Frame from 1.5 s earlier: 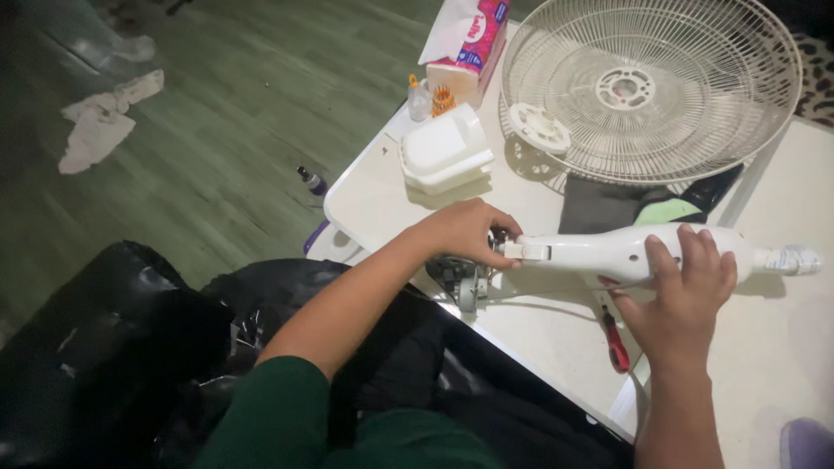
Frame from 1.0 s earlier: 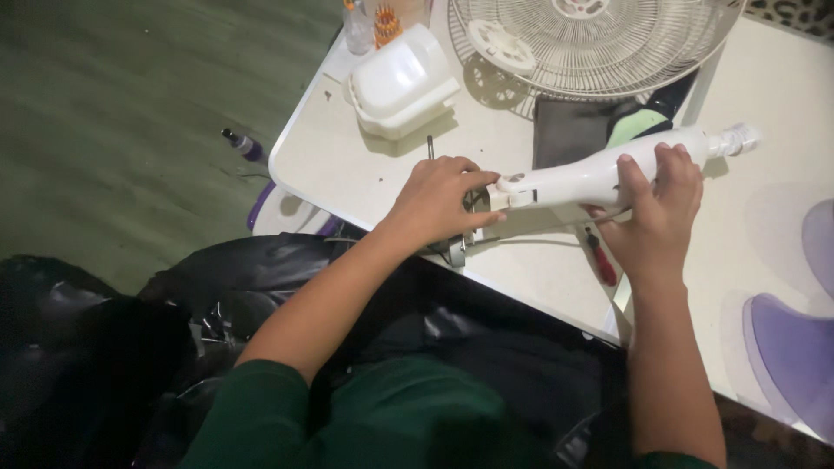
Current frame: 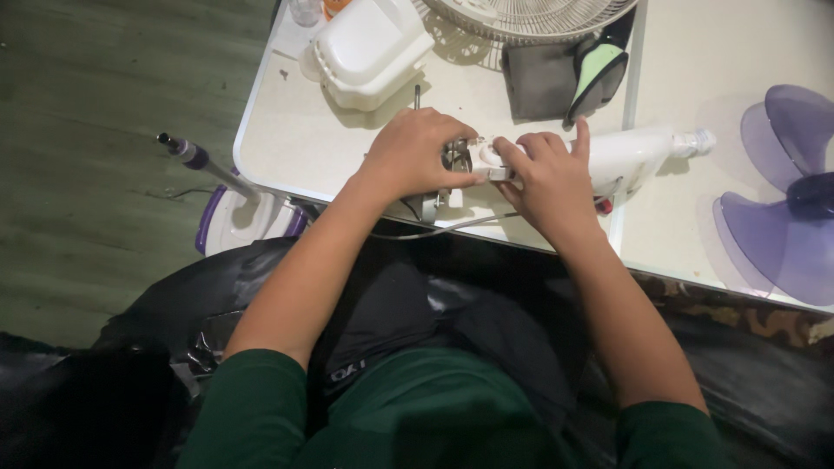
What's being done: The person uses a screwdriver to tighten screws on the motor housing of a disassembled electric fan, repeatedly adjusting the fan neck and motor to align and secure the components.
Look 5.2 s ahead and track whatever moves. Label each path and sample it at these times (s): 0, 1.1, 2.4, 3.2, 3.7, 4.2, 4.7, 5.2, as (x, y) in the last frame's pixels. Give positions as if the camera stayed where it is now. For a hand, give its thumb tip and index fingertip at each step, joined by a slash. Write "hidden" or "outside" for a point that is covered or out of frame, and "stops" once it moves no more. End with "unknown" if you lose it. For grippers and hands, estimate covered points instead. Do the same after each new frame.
white and purple fan neck with motor: (554, 163) (549, 165) (551, 162) (551, 159) (551, 165) (570, 161) (481, 182) (316, 235)
left hand: (482, 182)/(469, 139) (401, 165)/(388, 143) (392, 176)/(385, 163) (417, 150)/(396, 154) (424, 158)/(406, 156) (415, 194)/(378, 147) (347, 251)/(285, 215) (264, 248)/(254, 210)
right hand: (501, 181)/(498, 144) (508, 188)/(503, 146) (511, 189)/(506, 142) (518, 185)/(506, 141) (519, 190)/(531, 166) (526, 201)/(540, 165) (431, 207)/(432, 159) (254, 266)/(229, 228)

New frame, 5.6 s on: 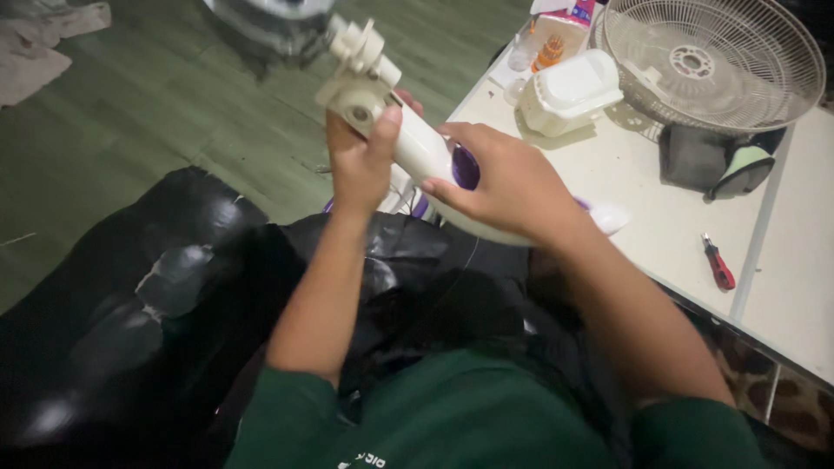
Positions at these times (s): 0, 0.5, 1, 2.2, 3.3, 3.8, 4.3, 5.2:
white and purple fan neck with motor: (424, 150) (451, 106) outside outside outside outside outside outside
gray power cord: hidden hidden (412, 135) (228, 23) (435, 12) stops
left hand: (394, 113)/(386, 91) (459, 51)/outside (395, 177)/(390, 171) (82, 56)/(97, 91) (393, 104)/(376, 68) (388, 92)/(368, 60) (385, 93)/(369, 63) (378, 105)/(367, 74)
right hand: (436, 192)/(447, 134) (431, 136)/(442, 92) outside outside outside outside outside (351, 14)/outside

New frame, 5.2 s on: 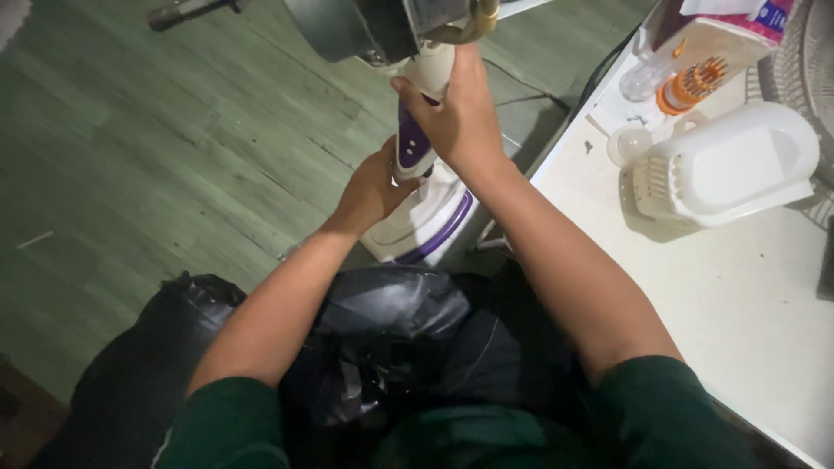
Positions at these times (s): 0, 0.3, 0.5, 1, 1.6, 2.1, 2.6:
white and purple fan neck with motor: (424, 72) (422, 82) (430, 92) (425, 123) (419, 104) stops
gray power cord: (521, 85) (521, 85) (521, 85) (303, 162) (199, 138) (108, 259) (297, 166)
left hand: (423, 181)/(411, 138) (420, 184)/(406, 138) (416, 198)/(400, 145) (320, 138)/(316, 146) (206, 88)/(212, 59) (148, 195)/(148, 137) (312, 158)/(309, 149)
right hand: (398, 86)/(439, 29) (409, 106)/(439, 38) (413, 116)/(444, 46) (420, 149)/(440, 85) (526, 205)/(537, 157) (367, 210)/(371, 177) (431, 202)/(454, 169)

